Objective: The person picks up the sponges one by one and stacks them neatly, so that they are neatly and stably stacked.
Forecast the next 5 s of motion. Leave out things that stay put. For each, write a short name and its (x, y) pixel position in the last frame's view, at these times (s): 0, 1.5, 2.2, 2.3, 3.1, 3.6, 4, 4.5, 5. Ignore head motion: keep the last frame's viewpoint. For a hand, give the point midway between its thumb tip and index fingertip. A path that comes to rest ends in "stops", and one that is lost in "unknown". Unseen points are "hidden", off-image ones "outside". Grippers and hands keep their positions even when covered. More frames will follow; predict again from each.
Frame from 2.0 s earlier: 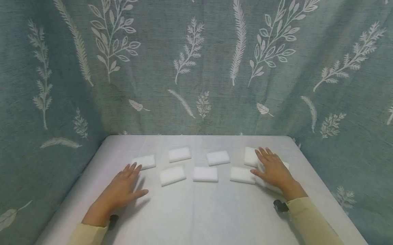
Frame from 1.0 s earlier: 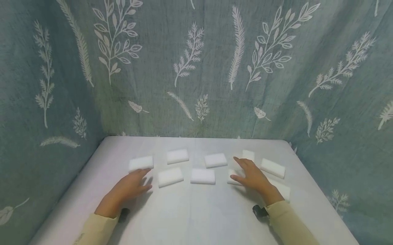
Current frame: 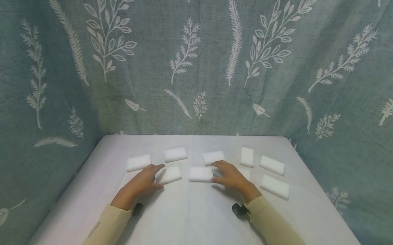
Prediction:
white rectangular sponge: (201, 174) (204, 178) (203, 192) (203, 192) (204, 196) stops
white rectangular sponge: (170, 175) (176, 170) (190, 177) (192, 178) (200, 183) (204, 185) stops
left hand: (159, 175) (164, 173) (177, 178) (179, 179) (187, 183) (191, 184) (192, 185) stops
right hand: (206, 172) (208, 179) (206, 191) (206, 192) (207, 191) (209, 186) stops

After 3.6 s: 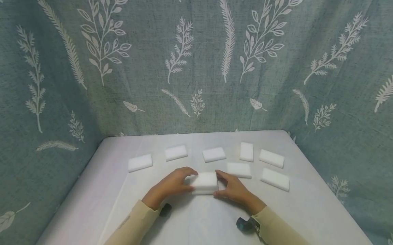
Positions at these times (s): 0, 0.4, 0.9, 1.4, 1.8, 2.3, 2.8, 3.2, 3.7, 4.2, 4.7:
left hand: (190, 181) (191, 182) (193, 183) (193, 184) (191, 184) (191, 182) (192, 183) (187, 179) (165, 167) (147, 160) (141, 162)

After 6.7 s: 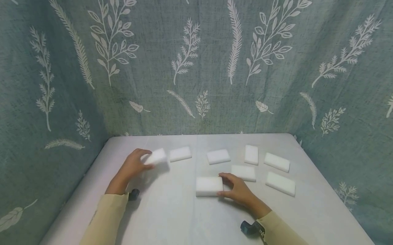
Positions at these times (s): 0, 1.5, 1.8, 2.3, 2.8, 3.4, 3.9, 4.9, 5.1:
white rectangular sponge: (155, 158) (194, 171) (198, 173) (205, 178) (209, 179) stops
left hand: (149, 159) (187, 172) (191, 175) (197, 179) (201, 181) stops

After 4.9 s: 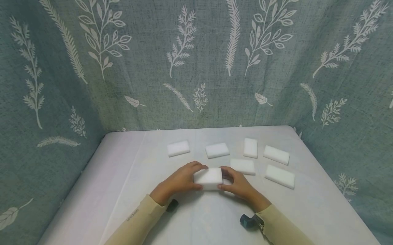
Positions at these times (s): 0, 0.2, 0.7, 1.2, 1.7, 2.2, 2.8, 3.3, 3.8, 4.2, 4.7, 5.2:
white rectangular sponge: (179, 148) (179, 148) (179, 148) (179, 148) (179, 148) (179, 148) (179, 148) (179, 150) (178, 149) (179, 150) (184, 154) (188, 158)
left hand: (200, 177) (200, 177) (200, 178) (195, 174) (182, 160) (174, 150) (171, 145) (170, 148) (168, 150) (170, 150) (176, 154) (180, 157)

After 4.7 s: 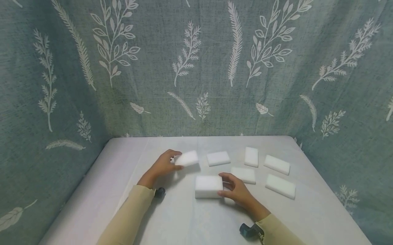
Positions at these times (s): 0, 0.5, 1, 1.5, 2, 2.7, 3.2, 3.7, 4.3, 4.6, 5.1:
white rectangular sponge: (186, 159) (191, 163) (197, 165) (202, 169) (206, 174) (209, 179) stops
left hand: (178, 159) (183, 162) (188, 165) (193, 168) (197, 174) (200, 179) (200, 180) (200, 181) (198, 181) (198, 180) (196, 177)

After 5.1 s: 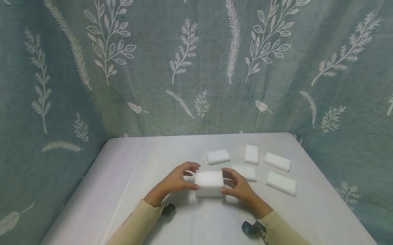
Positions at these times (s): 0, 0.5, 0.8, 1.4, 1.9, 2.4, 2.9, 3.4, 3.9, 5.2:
white rectangular sponge: (244, 173) (244, 173) (244, 173) (241, 174) (240, 173) (242, 173) (241, 168) (236, 168) (231, 169) (212, 177)
right hand: (216, 179) (226, 176) (234, 174) (239, 173) (239, 173) (240, 172) (239, 168) (234, 167) (229, 170) (211, 177)

